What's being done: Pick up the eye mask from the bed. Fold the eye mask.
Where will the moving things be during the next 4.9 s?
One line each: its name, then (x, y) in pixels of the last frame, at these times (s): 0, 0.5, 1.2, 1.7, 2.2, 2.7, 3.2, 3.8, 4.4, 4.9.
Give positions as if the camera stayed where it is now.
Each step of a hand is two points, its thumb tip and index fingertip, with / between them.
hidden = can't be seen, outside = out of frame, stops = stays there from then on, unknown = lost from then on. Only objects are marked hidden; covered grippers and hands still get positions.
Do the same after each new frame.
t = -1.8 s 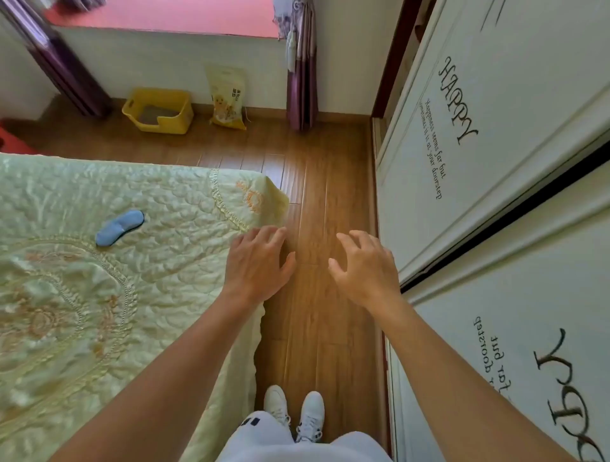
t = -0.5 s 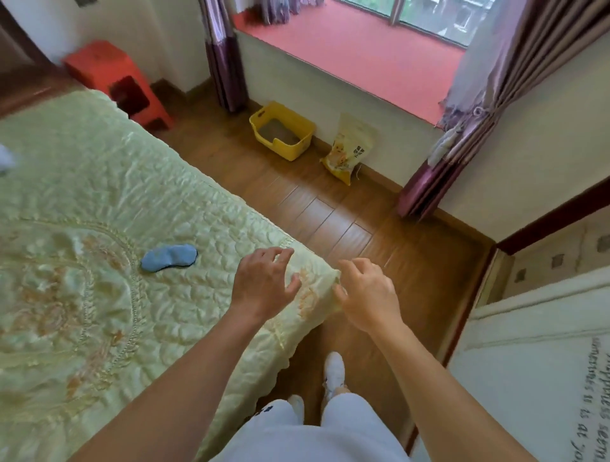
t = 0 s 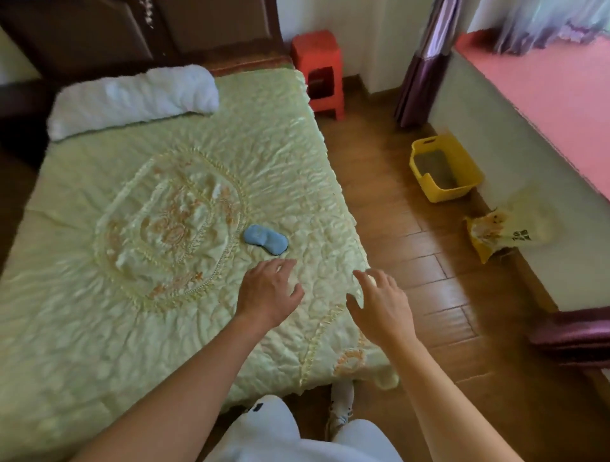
light blue eye mask with black lining: (266, 238) (266, 238) (266, 238) (265, 240) (275, 245) (276, 228) (275, 224) (261, 223) (250, 240) (240, 244)
left hand: (300, 285)/(293, 261) (248, 271)/(238, 255) (256, 260)/(254, 249) (266, 255)/(267, 237) (277, 251)/(277, 247) (276, 234)/(274, 237) (277, 228)/(279, 223) (264, 224)/(274, 226) (241, 228)/(258, 228) (235, 242)/(236, 236)
right hand: (347, 294)/(357, 271) (301, 260)/(305, 240) (281, 259)/(279, 245) (285, 255)/(279, 252) (274, 233)/(276, 236) (272, 197)/(268, 193) (260, 205)/(260, 205) (254, 207)/(243, 196) (280, 223)/(239, 216) (261, 227)/(268, 221)

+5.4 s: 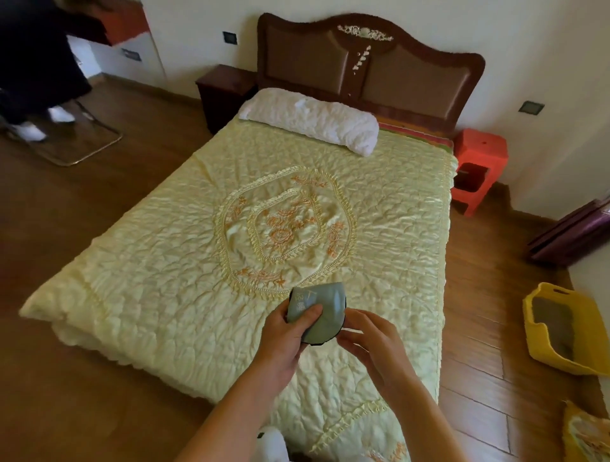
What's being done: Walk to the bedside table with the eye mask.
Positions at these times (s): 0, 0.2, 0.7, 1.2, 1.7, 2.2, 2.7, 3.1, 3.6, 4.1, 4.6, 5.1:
light blue eye mask with black lining: (318, 312) (273, 325) outside outside outside outside outside outside outside outside outside (22, 60)
left hand: (319, 309)/(315, 299) (275, 322)/(269, 313) outside outside outside outside outside outside outside outside outside (16, 52)/(26, 60)
right hand: (348, 314)/(336, 315) (305, 317)/(293, 321) outside outside outside outside outside outside outside outside outside (30, 58)/(34, 68)

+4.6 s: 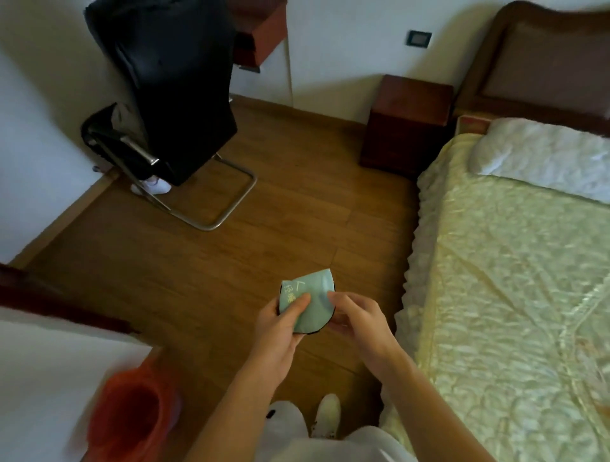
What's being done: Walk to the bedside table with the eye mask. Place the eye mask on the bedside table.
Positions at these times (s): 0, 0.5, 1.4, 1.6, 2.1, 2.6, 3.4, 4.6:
light blue eye mask with black lining: (308, 301) (345, 195) (383, 87) (403, 65) (436, 29) (432, 9) (432, 13) (414, 90)
left hand: (308, 299)/(304, 291) (349, 188)/(344, 190) (385, 81)/(380, 87) (405, 60)/(401, 65) (438, 25)/(434, 29) (434, 4)/(430, 10) (431, 12)/(430, 12) (413, 92)/(408, 87)
right hand: (327, 295)/(321, 300) (362, 191)/(354, 201) (398, 85)/(391, 95) (422, 59)/(414, 68) (451, 29)/(443, 37) (451, 11)/(444, 20) (448, 14)/(443, 19) (421, 109)/(425, 107)

